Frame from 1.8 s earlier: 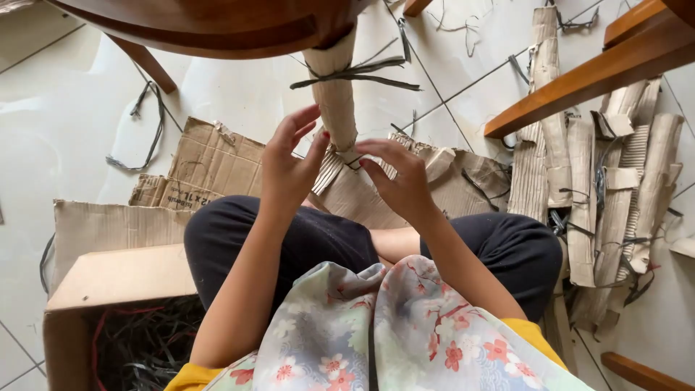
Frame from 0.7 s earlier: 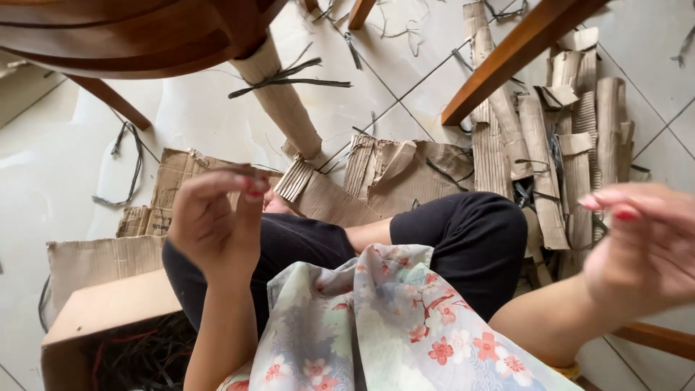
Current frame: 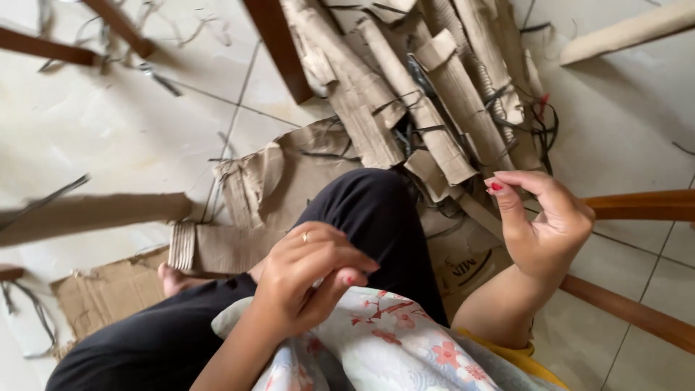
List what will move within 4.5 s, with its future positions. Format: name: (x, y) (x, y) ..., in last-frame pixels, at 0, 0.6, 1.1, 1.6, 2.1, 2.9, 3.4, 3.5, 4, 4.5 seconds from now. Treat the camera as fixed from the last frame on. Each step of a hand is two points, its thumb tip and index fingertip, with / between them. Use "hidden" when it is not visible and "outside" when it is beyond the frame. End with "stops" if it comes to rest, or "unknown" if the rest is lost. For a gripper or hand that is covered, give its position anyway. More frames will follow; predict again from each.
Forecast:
black plastic tie string: hidden (419, 119) (411, 118) (359, 158) (177, 212) (82, 216) (14, 220) (26, 227) (27, 264) (72, 268)
left hand: (368, 275)/(369, 265) (408, 131)/(411, 116) (412, 123)/(409, 107) (332, 158)/(348, 151) (206, 253)/(189, 222) (33, 282)/(43, 271) outside (20, 264)/outside (31, 280)/(43, 273) (75, 274)/(78, 265)
right hand: (495, 181)/(505, 174) (436, 108)/(439, 92) (419, 127)/(417, 121) (387, 164)/(378, 166) (219, 244)/(214, 231) (123, 185)/(123, 186) (20, 214)/(6, 219) (24, 225)/(24, 227) (33, 229)/(35, 233) (68, 268)/(71, 262)

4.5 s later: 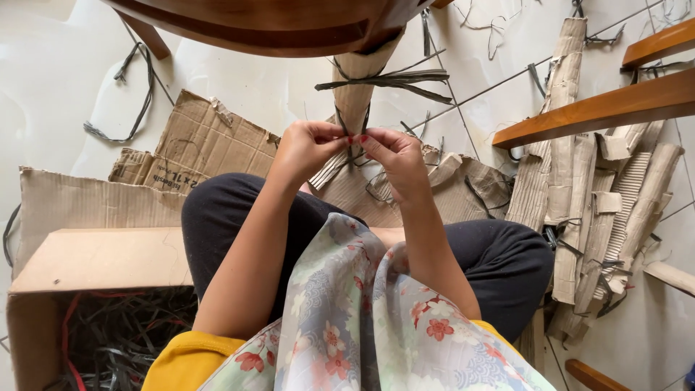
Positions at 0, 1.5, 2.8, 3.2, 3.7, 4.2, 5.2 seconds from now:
black plastic tie string: (352, 137) (341, 123) (357, 110) (361, 118) (352, 123) (356, 118) (355, 115)
left hand: (349, 143)/(349, 136) (318, 123)/(317, 126) (348, 126)/(348, 121) (346, 124)/(347, 116) (349, 120)/(350, 113) (350, 130)/(354, 114) (347, 125)/(349, 122)
right hand: (360, 139)/(361, 135) (355, 139)/(360, 133) (384, 111)/(377, 119) (376, 128)/(379, 124) (346, 142)/(350, 136) (350, 122)/(360, 115) (357, 119)/(355, 115)

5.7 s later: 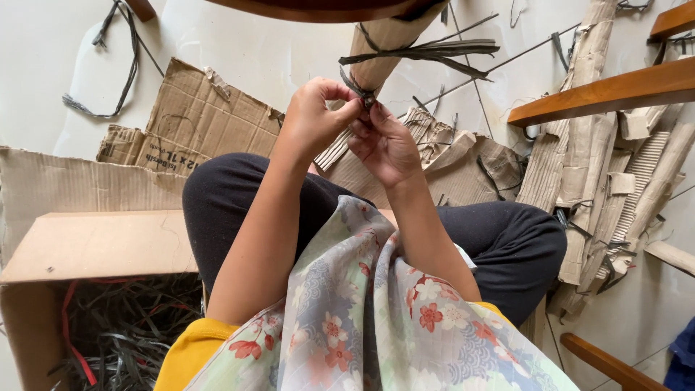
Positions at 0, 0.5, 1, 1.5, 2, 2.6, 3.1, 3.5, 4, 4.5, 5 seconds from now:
black plastic tie string: (365, 97) (365, 97) (367, 96) (354, 95) (359, 91) (369, 80) stops
black plastic tie string: hidden hidden hidden hidden hidden hidden (641, 248) (608, 237) (626, 262) (478, 210) (404, 164)
left hand: (357, 106)/(355, 103) (360, 109)/(363, 95) (362, 100)/(359, 102) (341, 104)/(340, 100) (327, 76)/(325, 80) (443, 218)/(447, 203) (593, 271)/(602, 272) (619, 281)/(620, 280) (608, 247)/(605, 254) (423, 160)/(425, 174) (346, 121)/(344, 134)
right hand: (374, 101)/(369, 102) (372, 108)/(363, 102) (374, 105)/(366, 103) (368, 107)/(368, 102) (390, 92)/(392, 93) (505, 220)/(509, 210) (613, 264)/(613, 262) (596, 237)/(596, 239) (599, 259)/(592, 267) (543, 256)/(536, 257) (528, 176)/(499, 181)

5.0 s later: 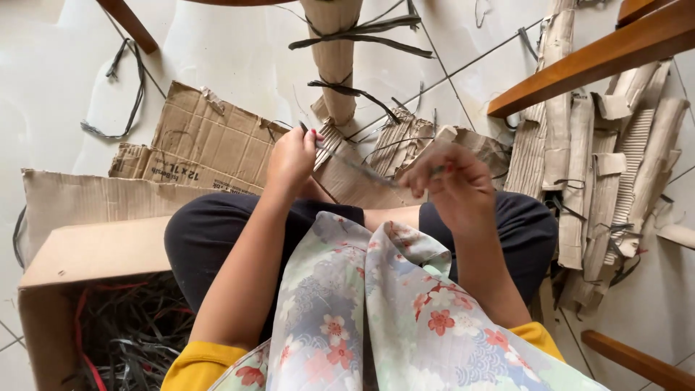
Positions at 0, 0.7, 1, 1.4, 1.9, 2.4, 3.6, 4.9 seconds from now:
black plastic tie string: (358, 166) (336, 137) (325, 130) (348, 112) (387, 94) (333, 81) (332, 134) (328, 131)
left hand: (313, 133)/(315, 145) (331, 161)/(337, 128) (305, 117)/(314, 124) (293, 119)/(294, 115) (261, 80)/(260, 63) (298, 102)/(296, 87) (332, 135)/(327, 131) (326, 141)/(326, 133)
right hand: (451, 165)/(432, 172) (349, 141)/(343, 139) (338, 141)/(335, 136) (407, 116)/(404, 115) (393, 51)/(394, 42) (333, 73)/(325, 74) (327, 151)/(331, 151) (331, 121)/(340, 119)

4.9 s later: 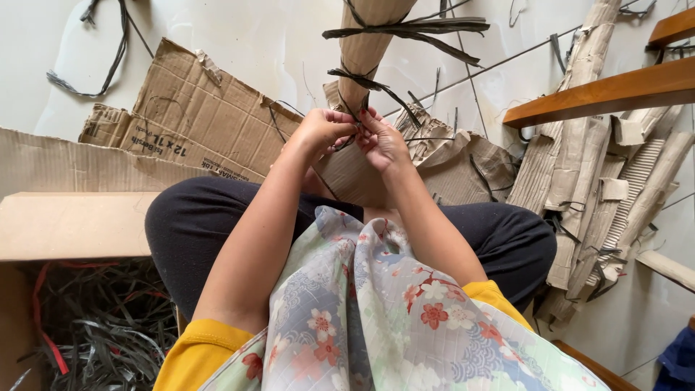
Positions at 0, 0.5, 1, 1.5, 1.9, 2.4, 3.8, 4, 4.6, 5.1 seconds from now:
black plastic tie string: (357, 121) (358, 121) (356, 113) (356, 117) (349, 114) (348, 106) (362, 109) (356, 107) stops
left hand: (354, 131)/(353, 122) (355, 134)/(353, 128) (360, 131)/(353, 117) (353, 127)/(355, 120) (335, 105)/(338, 115) (314, 81)/(328, 97) (352, 113)/(348, 104) stops
right hand: (361, 110)/(369, 110) (364, 110)/(366, 113) (358, 112)/(364, 110) (358, 113)/(356, 121) (350, 130)/(357, 133) (360, 133)/(369, 138) (368, 120)/(371, 131) (347, 131)/(352, 138) (369, 108)/(367, 104) (355, 106)/(354, 105)

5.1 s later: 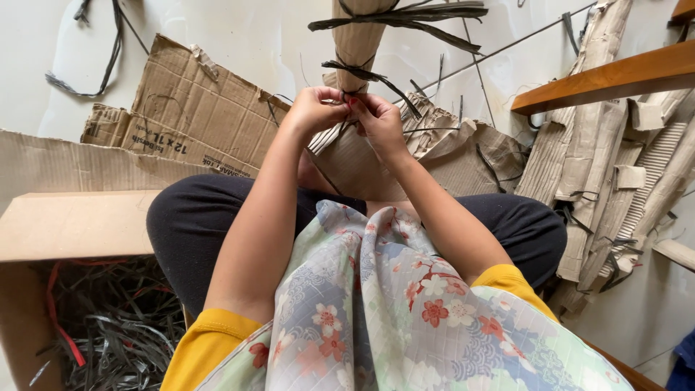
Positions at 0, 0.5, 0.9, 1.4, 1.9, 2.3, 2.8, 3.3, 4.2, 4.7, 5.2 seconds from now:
black plastic tie string: (350, 98) (353, 101) (352, 99) (352, 96) (349, 98) (350, 98) (351, 98) (349, 97) (364, 92) stops
left hand: (350, 108)/(348, 101) (346, 103)/(348, 102) (345, 103)/(346, 104) (343, 105)/(343, 111) (332, 106)/(335, 98) (332, 103)/(339, 92) (336, 103)/(347, 99) (336, 102)/(336, 102) (353, 149)/(347, 129) (465, 271)/(481, 270) (629, 299)/(642, 310)
right hand: (351, 99)/(350, 98) (348, 110)/(349, 103) (346, 109)/(349, 105) (352, 99)/(356, 96) (345, 102)/(363, 91) (345, 105)/(362, 90) (343, 104)/(359, 91) (346, 102)/(359, 93) (393, 149)/(401, 123) (563, 288)/(571, 280) (659, 304)/(663, 304)

